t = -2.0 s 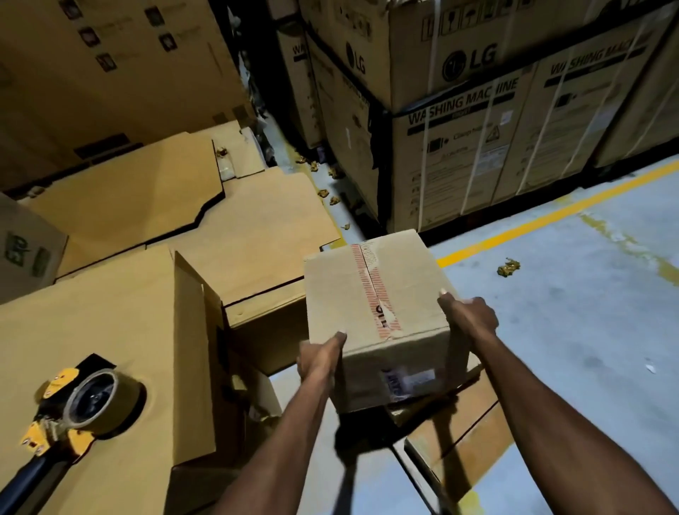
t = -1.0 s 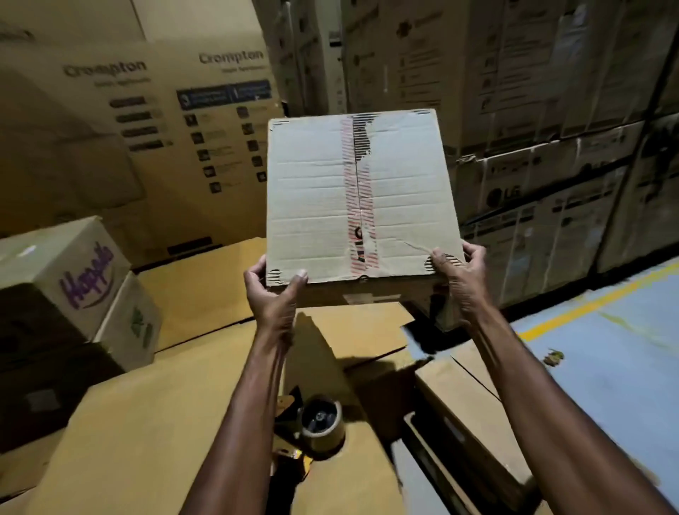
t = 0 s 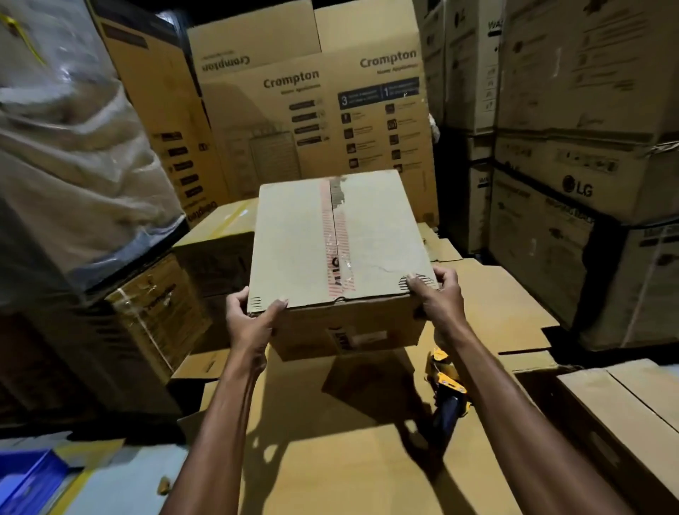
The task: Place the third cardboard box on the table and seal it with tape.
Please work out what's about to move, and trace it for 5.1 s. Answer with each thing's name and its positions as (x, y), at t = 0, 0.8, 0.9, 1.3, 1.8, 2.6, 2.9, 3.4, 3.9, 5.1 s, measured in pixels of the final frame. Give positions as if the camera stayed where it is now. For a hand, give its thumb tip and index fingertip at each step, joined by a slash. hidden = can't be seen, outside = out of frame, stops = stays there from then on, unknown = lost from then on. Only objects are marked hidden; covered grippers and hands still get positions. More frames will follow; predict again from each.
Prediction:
small cardboard box with red-striped seam: (342, 263) (324, 319) (325, 317) (324, 311) (325, 312) (325, 314) (330, 318) (333, 319) (369, 328) (364, 313)
yellow and black tape dispenser: (448, 384) (448, 384) (448, 384) (458, 384) (461, 364) (430, 272) (421, 261) (402, 245) (437, 221) (337, 215)
left hand: (285, 302)/(254, 290) (271, 321)/(260, 302) (288, 317)/(291, 305) (343, 293)/(320, 299) (335, 292)/(323, 300) (312, 281)/(317, 283) (279, 282)/(266, 280) (281, 295)/(265, 303) (352, 327)/(319, 310) (296, 245)/(314, 261)
right hand: (410, 274)/(426, 269) (402, 381)/(415, 363) (414, 391)/(430, 373) (430, 400)/(442, 411) (436, 358)/(443, 369) (401, 283)/(404, 294) (391, 287)/(387, 294) (382, 271)/(385, 279) (436, 260)/(435, 264) (329, 242)/(332, 241)

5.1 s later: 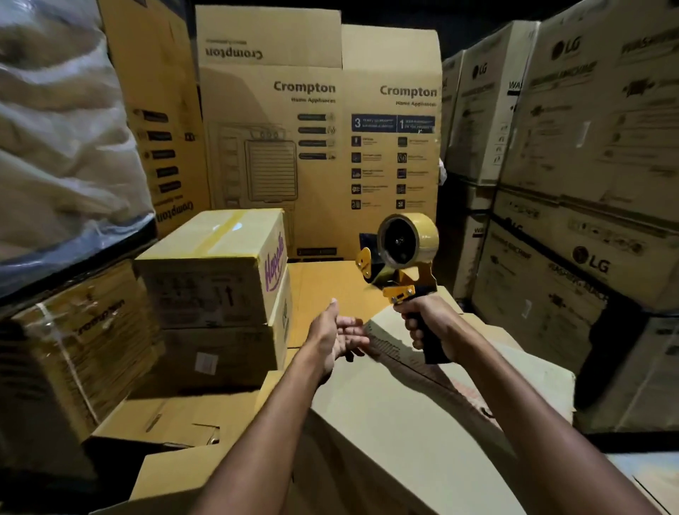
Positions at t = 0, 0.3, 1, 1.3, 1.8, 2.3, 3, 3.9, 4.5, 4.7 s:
small cardboard box with red-striped seam: (435, 425) (435, 425) (435, 425) (435, 425) (435, 420) (432, 423) (431, 432) (426, 442) (427, 462) (428, 459)
yellow and black tape dispenser: (403, 271) (397, 285) (380, 302) (389, 303) (386, 321) (383, 326) (385, 329) (413, 345) (422, 347) (441, 353)
left hand: (337, 303)/(360, 329) (346, 300)/(350, 326) (340, 326)/(347, 325) (344, 319)/(340, 327) (340, 334)/(332, 334) (339, 335)/(341, 337) (333, 342)/(342, 343) (351, 335)/(363, 326) (358, 355)/(365, 337) (364, 349)/(372, 339)
right hand: (398, 313)/(407, 315) (396, 331)/(407, 332) (393, 346)/(403, 352) (405, 350)/(414, 355) (409, 365)/(417, 370) (406, 369)/(415, 379) (404, 372)/(419, 375) (444, 395)/(444, 413) (451, 397)/(470, 397) (474, 408)/(496, 410)

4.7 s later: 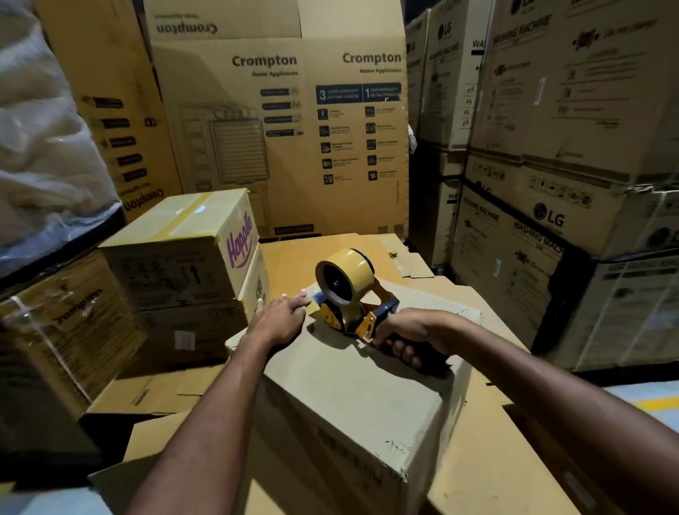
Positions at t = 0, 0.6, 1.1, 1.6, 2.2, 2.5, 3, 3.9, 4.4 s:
small cardboard box with red-striped seam: (355, 391) (366, 396) (370, 399) (390, 407) (430, 424) (446, 429) (466, 428) (448, 408) (426, 435)
yellow and black tape dispenser: (352, 299) (385, 317) (422, 330) (443, 340) (457, 348) (488, 356) (517, 391) (524, 437) (549, 444)
left hand: (300, 306)/(311, 298) (331, 344)/(341, 321) (344, 330)/(351, 318) (396, 375)/(394, 378) (458, 413)/(399, 349) (450, 411)/(401, 343) (455, 410)/(403, 342) (440, 399)/(396, 337) (350, 424)/(361, 351)
right hand: (381, 342)/(394, 340) (419, 361)/(431, 364) (459, 381)/(470, 385) (486, 400)/(502, 404) (493, 405)/(514, 412) (529, 425)/(552, 434) (568, 473)/(584, 480) outside (531, 491)/(562, 500)

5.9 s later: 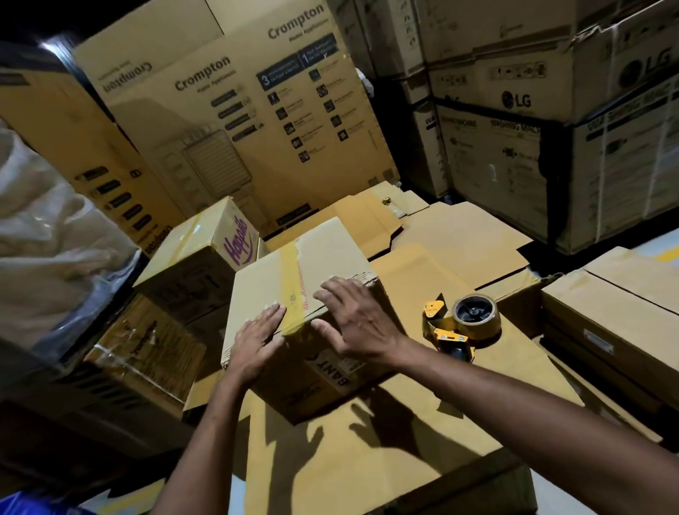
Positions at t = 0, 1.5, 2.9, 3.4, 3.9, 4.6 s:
left hand: (285, 334)/(280, 304) (282, 290)/(289, 275) (291, 273)/(292, 258) (291, 273)/(292, 265) (309, 299)/(303, 290) (377, 323)/(330, 293)
right hand: (317, 320)/(321, 292) (292, 280)/(315, 265) (297, 249)/(319, 233) (304, 300)/(315, 268) (379, 296)/(379, 270) (437, 354)/(436, 366)

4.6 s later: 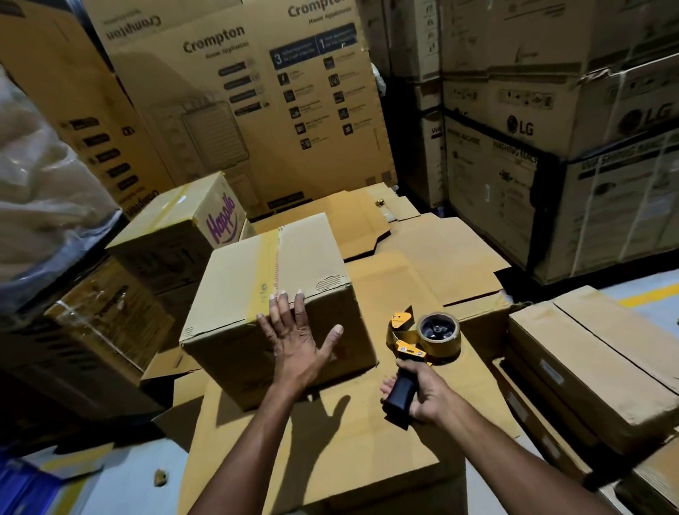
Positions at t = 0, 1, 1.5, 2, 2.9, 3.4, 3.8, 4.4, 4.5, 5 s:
small cardboard box with red-striped seam: (279, 308) (254, 317) (239, 323) (239, 323) (239, 323) (239, 323) (239, 323) (241, 324) (239, 325) (232, 324)
yellow and black tape dispenser: (419, 348) (307, 204) (236, 203) (213, 235) (217, 250) (220, 269) (223, 282) (231, 290) stops
left hand: (338, 327)/(297, 290) (288, 282)/(243, 244) (212, 312)/(223, 310) (191, 282)/(202, 287) (192, 301)/(194, 296) (169, 316)/(172, 326) (174, 323)/(178, 335) (177, 329)/(183, 339) (175, 328)/(184, 341) (188, 357)/(181, 327)
right hand: (392, 365)/(389, 376) (304, 250)/(321, 250) (240, 250)/(254, 250) (231, 273)/(238, 273) (235, 286)/(251, 282) (247, 296)/(259, 293) (253, 300)/(263, 297) (261, 303)/(273, 301) stops

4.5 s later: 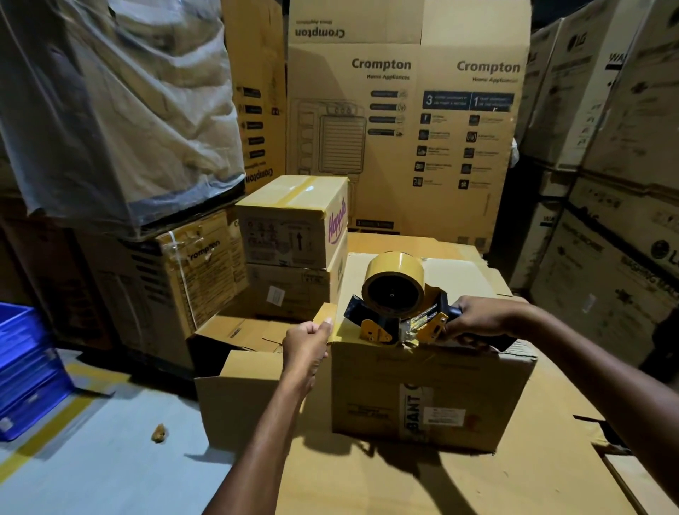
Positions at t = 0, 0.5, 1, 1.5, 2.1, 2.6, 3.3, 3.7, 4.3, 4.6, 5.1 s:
small cardboard box with red-striped seam: (429, 355) (431, 352) (445, 356) (472, 356) (478, 353) (479, 349) (507, 344) (513, 341) (509, 344) (505, 346) (525, 352)
yellow and black tape dispenser: (400, 309) (397, 307) (406, 311) (507, 319) (533, 321) (573, 331) (621, 359) (606, 371) (598, 428) (581, 438) (611, 450)
left hand: (327, 319)/(329, 335) (337, 356)/(338, 321) (332, 368)/(344, 335) (377, 358)/(356, 333) (432, 372)/(420, 346) (487, 381)/(461, 349) (468, 373)/(461, 350) (470, 368)/(461, 346) (469, 368)/(459, 347) (469, 371)/(461, 347) (513, 337)/(478, 343)
right hand: (441, 337)/(453, 341) (437, 334)/(453, 336) (444, 335)/(459, 338) (540, 353)/(556, 356) (565, 360)/(576, 361) (607, 369)/(625, 376) (654, 407)/(671, 414) (609, 433)/(630, 437) (565, 467)/(587, 471) (545, 450)/(548, 479) (566, 352)/(551, 361)

